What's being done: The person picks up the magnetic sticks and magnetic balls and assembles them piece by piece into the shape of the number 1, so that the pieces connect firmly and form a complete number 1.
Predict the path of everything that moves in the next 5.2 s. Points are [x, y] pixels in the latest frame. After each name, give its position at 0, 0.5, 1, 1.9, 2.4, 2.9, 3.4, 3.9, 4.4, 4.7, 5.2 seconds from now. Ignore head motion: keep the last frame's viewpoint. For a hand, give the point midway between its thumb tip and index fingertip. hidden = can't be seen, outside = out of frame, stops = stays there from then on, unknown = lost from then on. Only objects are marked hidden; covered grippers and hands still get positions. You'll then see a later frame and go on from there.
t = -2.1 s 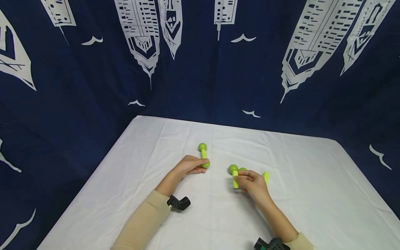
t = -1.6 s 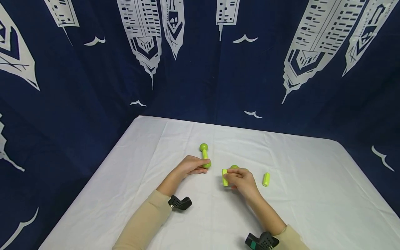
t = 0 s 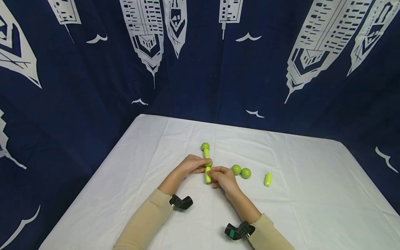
lime green magnetic stick: [208, 175] [208, 174] [208, 174] [210, 173] [210, 173] [211, 171] [211, 169] [210, 169] [207, 166] stops
left hand: [214, 162] [214, 163] [214, 163] [214, 163] [213, 162] [215, 172] [217, 173] [216, 172] [213, 169] stops
right hand: [212, 171] [213, 171] [213, 171] [213, 173] [214, 172] [215, 171] [215, 172] [214, 172] [215, 172] [215, 172] [220, 167]

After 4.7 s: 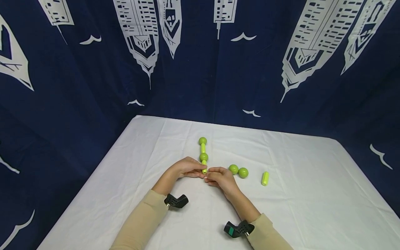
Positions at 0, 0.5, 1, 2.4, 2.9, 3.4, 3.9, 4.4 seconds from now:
right hand: [212, 172] [217, 167] [236, 161] [258, 164] [249, 170] [247, 171] [248, 170] [247, 168]

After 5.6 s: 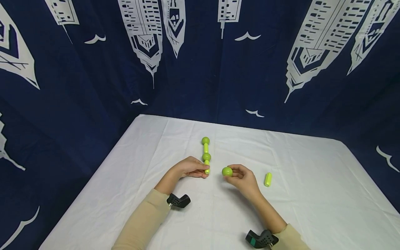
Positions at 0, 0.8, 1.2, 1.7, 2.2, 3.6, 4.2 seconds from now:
green magnetic ball: [227, 172] [215, 176] [211, 178] [209, 177] [209, 177] [212, 175] [212, 175]
right hand: [230, 173] [219, 176] [214, 178] [212, 178] [212, 178] [216, 176] [216, 175]

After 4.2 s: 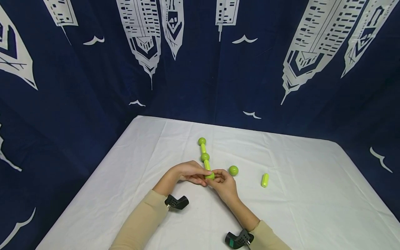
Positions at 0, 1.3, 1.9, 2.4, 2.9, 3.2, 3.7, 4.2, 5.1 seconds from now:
right hand: [213, 176] [213, 176] [215, 173] [228, 170] [250, 166] [265, 165] [273, 172] [270, 177] [263, 174]

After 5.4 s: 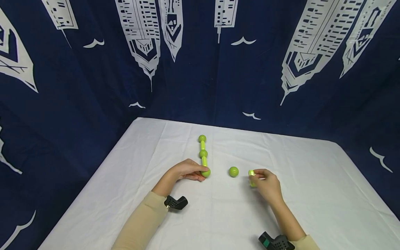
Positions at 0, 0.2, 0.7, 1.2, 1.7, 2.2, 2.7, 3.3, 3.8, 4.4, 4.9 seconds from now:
lime green magnetic stick: [252, 178] [249, 179] [237, 183] [224, 186] [213, 185] [209, 184] stops
right hand: [256, 174] [253, 175] [242, 181] [228, 182] [217, 182] [213, 181] [211, 181] [212, 180] [212, 180] [211, 187] [211, 186]

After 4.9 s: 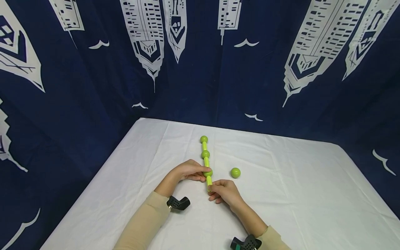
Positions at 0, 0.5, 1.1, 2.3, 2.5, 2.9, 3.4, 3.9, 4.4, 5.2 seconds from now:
green magnetic ball: [236, 173] [236, 173] [236, 173] [236, 173] [236, 173] [236, 173] [235, 174] [232, 175] [226, 178] [220, 185]
left hand: [213, 174] [213, 173] [215, 183] stops
right hand: [213, 187] [213, 185] [213, 185] [231, 168] [235, 168] [236, 171] [238, 173] [234, 174] [228, 178] [222, 187]

